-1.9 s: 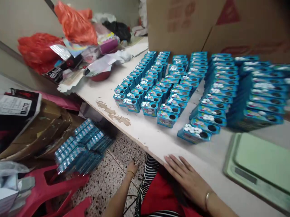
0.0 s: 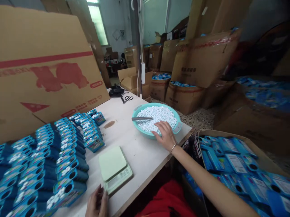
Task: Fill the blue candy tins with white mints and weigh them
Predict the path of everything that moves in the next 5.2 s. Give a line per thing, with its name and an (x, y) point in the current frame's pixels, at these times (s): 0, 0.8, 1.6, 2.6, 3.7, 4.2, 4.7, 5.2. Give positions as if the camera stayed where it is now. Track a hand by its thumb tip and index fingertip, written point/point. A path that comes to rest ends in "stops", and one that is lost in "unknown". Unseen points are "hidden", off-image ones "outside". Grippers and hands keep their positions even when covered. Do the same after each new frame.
blue candy tin: hidden (96, 116) (96, 116) (96, 116) (96, 116) (96, 116) (95, 114) (112, 144)
left hand: (108, 194)/(103, 188) (111, 168)/(115, 162) (129, 189)/(128, 177) outside (100, 194)/(100, 192) (107, 128)/(106, 122) (102, 119)/(99, 117) (112, 142)/(108, 138)
right hand: (152, 132)/(153, 126) (138, 172)/(136, 165) (138, 172)/(139, 165) (139, 172)/(138, 164) (141, 165)/(140, 162) (139, 165)/(136, 155) (137, 164)/(135, 155) (131, 191)/(131, 156)

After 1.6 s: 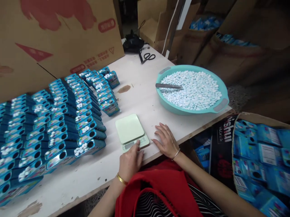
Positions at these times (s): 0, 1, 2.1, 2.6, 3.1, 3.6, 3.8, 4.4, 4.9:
blue candy tin: (105, 72) (105, 72) (105, 72) (105, 72) (102, 70) (126, 109) (127, 120) stops
handful of white mints: hidden hidden hidden hidden hidden (117, 108) (120, 120) (122, 122) (122, 122)
left hand: (142, 152)/(141, 142) (115, 172)/(114, 173) (116, 154)/(116, 152) (120, 89)/(118, 82) (112, 77)/(107, 74) (127, 107)/(122, 102) (129, 121)/(123, 117) (114, 149)/(113, 144) (121, 151)/(118, 142)
right hand: (153, 140)/(153, 134) (153, 140)/(153, 132) (158, 135)/(156, 131) (154, 133)/(152, 124) (151, 132)/(150, 123) (144, 154)/(146, 124) (142, 153)/(146, 125) (144, 152)/(147, 126) (143, 147)/(148, 123)

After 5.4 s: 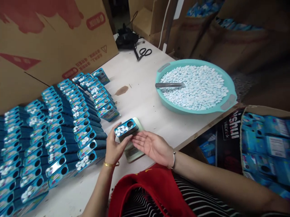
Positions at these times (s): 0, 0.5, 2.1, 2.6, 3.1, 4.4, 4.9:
handful of white mints: (121, 130) (141, 141) hidden hidden hidden (147, 137) (144, 134)
left hand: (129, 135)/(121, 124) (127, 136)/(135, 132) (93, 202)/(88, 194) (69, 210)/(67, 215) (96, 180)/(96, 180) (129, 133)/(129, 123) (126, 138)/(132, 130)
right hand: (142, 131)/(137, 133) (143, 131)/(141, 128) (164, 153)/(167, 157) (163, 136)/(166, 136) (160, 116)/(159, 108) (144, 126)/(142, 131) (141, 124)/(139, 127)

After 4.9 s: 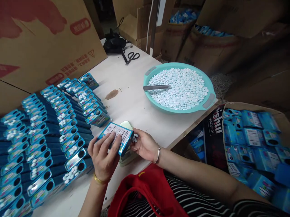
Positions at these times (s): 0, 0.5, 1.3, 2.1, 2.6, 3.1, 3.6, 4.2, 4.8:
blue candy tin: (116, 137) (117, 137) (117, 136) (116, 136) (116, 135) (115, 136) (119, 130) (124, 129) (94, 63)
handful of white mints: (135, 138) (141, 135) (154, 139) (143, 142) (135, 140) (136, 144) (138, 139) (142, 135) (146, 125)
left hand: (116, 144)/(122, 135) (120, 140)/(116, 132) (87, 148)/(83, 139) (120, 143)/(112, 129) (118, 144)/(118, 138) (117, 144)/(119, 139) (120, 139)/(125, 134) (123, 134)/(127, 129) (93, 64)/(88, 59)
right hand: (131, 128)/(129, 132) (138, 128)/(136, 130) (151, 136)/(149, 134) (139, 138)/(138, 139) (131, 133)/(130, 137) (130, 138)/(127, 137) (132, 135)/(131, 137) (137, 132)/(136, 133) (143, 119)/(141, 124)

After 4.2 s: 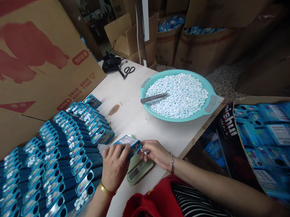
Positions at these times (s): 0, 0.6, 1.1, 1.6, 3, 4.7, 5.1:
blue candy tin: (128, 146) (96, 86) (101, 93) stops
blue candy tin: (92, 102) (92, 102) (92, 102) (91, 93) (120, 153) stops
handful of white mints: (146, 152) (151, 138) (150, 139) (150, 139) hidden (160, 158) (161, 159)
left hand: (128, 153)/(130, 147) (95, 87)/(90, 84) unknown
right hand: (141, 150)/(140, 151) (146, 132)/(145, 137) unknown

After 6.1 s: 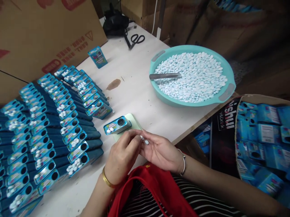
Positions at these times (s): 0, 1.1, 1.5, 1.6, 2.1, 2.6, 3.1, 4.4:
handful of white mints: (145, 140) (168, 150) (164, 152) (163, 150) (150, 144) hidden hidden hidden
left hand: (139, 144)/(144, 140) (164, 151)/(164, 150) (162, 153)/(162, 154) (159, 153)/(160, 152) (124, 131)/(126, 127) (166, 155)/(166, 156) (144, 146)/(147, 144) (108, 111)/(111, 111)
right hand: (141, 131)/(134, 130) (161, 139)/(154, 137) (157, 143)/(155, 142) (155, 142)/(153, 141) (148, 135)/(142, 139) (166, 137)/(155, 141) (158, 139)/(148, 143) (158, 129)/(152, 131)

